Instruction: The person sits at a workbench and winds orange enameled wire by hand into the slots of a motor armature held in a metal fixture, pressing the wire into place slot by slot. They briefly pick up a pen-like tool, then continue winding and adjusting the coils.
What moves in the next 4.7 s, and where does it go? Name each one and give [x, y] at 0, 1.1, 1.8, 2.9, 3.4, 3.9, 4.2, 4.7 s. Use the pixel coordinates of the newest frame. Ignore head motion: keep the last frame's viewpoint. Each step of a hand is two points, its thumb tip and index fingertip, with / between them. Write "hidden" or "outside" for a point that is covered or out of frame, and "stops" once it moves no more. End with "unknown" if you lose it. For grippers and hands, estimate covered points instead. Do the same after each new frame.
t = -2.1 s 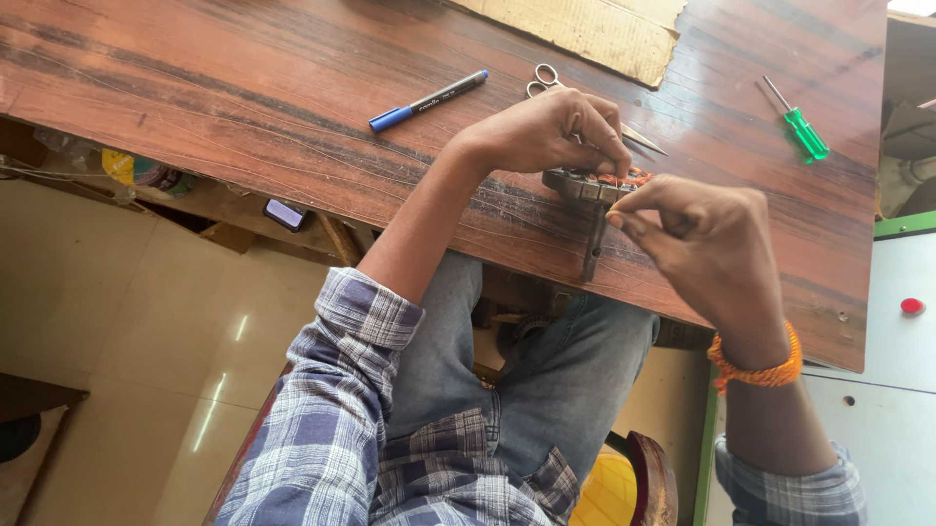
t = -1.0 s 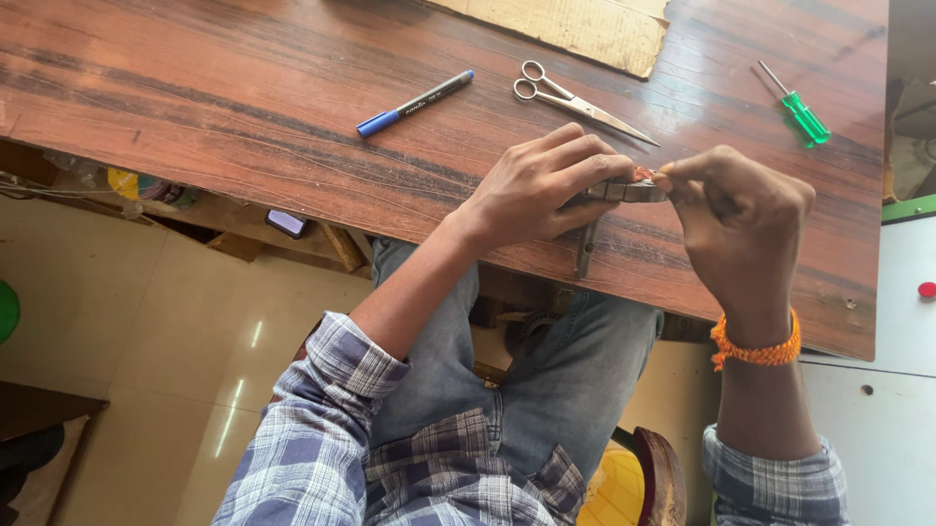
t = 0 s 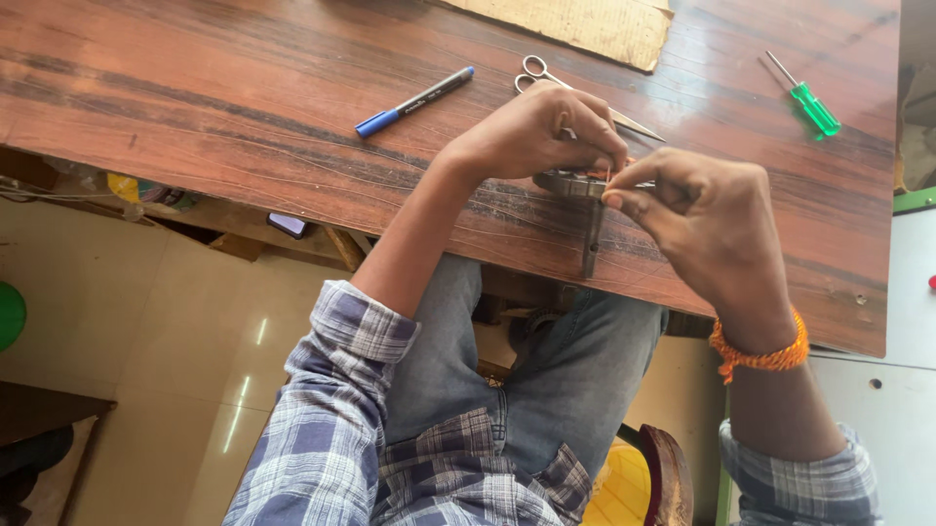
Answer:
thin orange enameled wire: [607, 187] [606, 254] [694, 203] [679, 218] [712, 177] [703, 229] [710, 201] [678, 91]
left hand: [606, 170]/[628, 157] [627, 200]/[649, 150] [610, 206]/[629, 161] [615, 203]/[637, 162] stops
right hand: [612, 193]/[615, 182] [613, 263]/[609, 256] [717, 203]/[715, 196] [695, 215]/[703, 207] [725, 169]/[740, 167] [721, 229]/[726, 217] [727, 193]/[736, 188] [688, 83]/[694, 77]

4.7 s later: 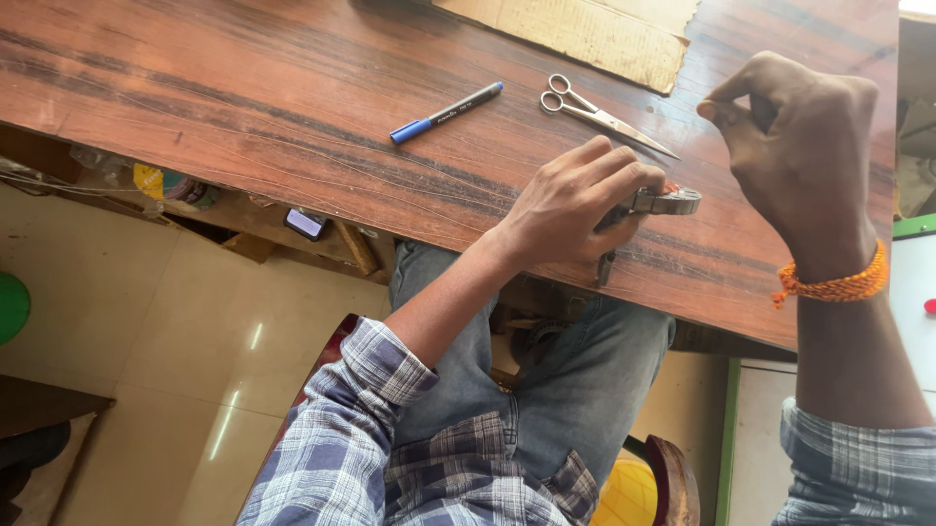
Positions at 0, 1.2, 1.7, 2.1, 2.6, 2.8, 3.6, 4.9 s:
thin orange enameled wire: [698, 113] [618, 227] [680, 251] [690, 213] [689, 227] [706, 205] [700, 184] [640, 197]
left hand: [636, 214]/[656, 178] [623, 185]/[645, 178] [632, 222]/[653, 176] [622, 215]/[650, 173] [629, 215]/[653, 175] [631, 215]/[653, 173] [629, 216]/[654, 176] [628, 187]/[650, 175]
right hand: [708, 105]/[713, 100] [621, 238]/[628, 231] [690, 253]/[684, 249] [703, 215]/[708, 208] [710, 222]/[710, 217] [721, 201]/[725, 200] [720, 179]/[723, 175] [647, 199]/[648, 185]

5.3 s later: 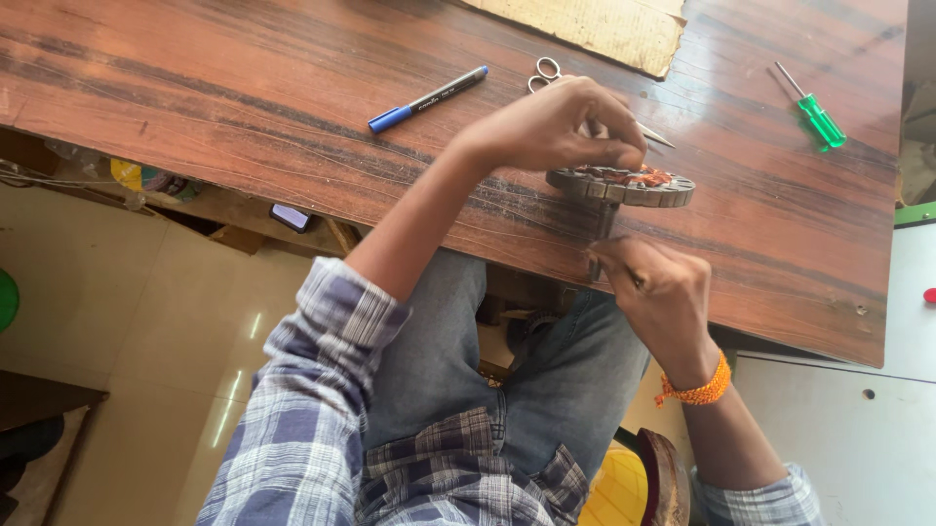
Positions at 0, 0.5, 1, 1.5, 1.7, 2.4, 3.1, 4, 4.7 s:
thin orange enameled wire: [594, 247] [700, 233] [690, 160] [648, 123] [636, 161] [610, 219] [685, 230] [685, 165] [637, 143]
left hand: [634, 179]/[648, 166] [621, 212]/[646, 161] [624, 211]/[646, 162] [649, 154]/[654, 128] [623, 173]/[640, 161] [621, 175]/[641, 167] [627, 219]/[655, 171] [631, 219]/[664, 158] [653, 162]/[656, 158]
right hand: [606, 251]/[601, 245] [714, 234]/[717, 230] [705, 148]/[708, 156] [656, 114]/[655, 110] [652, 154]/[652, 144] [617, 219]/[620, 212] [696, 226]/[705, 226] [695, 159]/[705, 165] [643, 133]/[654, 126]

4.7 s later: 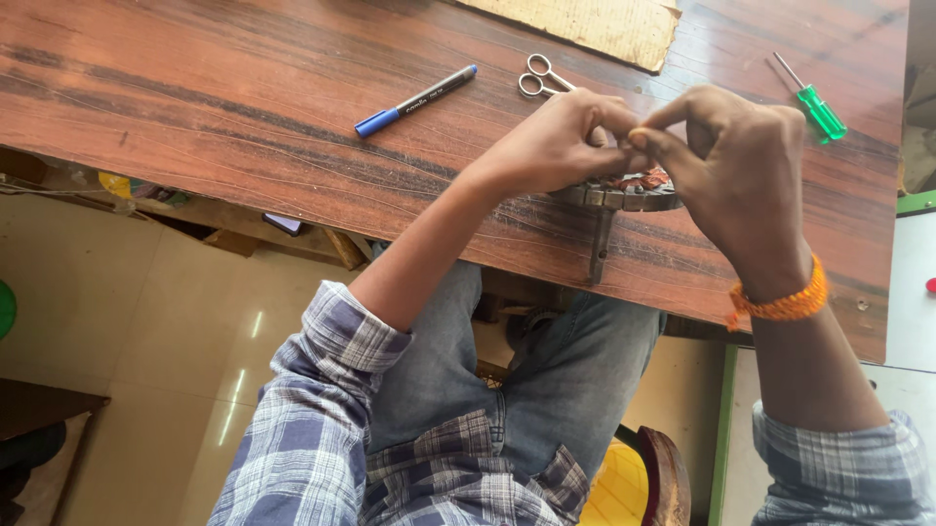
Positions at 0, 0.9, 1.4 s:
thin orange enameled wire: [632, 142] [591, 251] [617, 255]
left hand: [649, 161]/[652, 156] [612, 170]/[631, 162] [409, 116]/[405, 103]
right hand: [638, 131]/[649, 124] [605, 254]/[600, 247] [621, 260]/[620, 259]

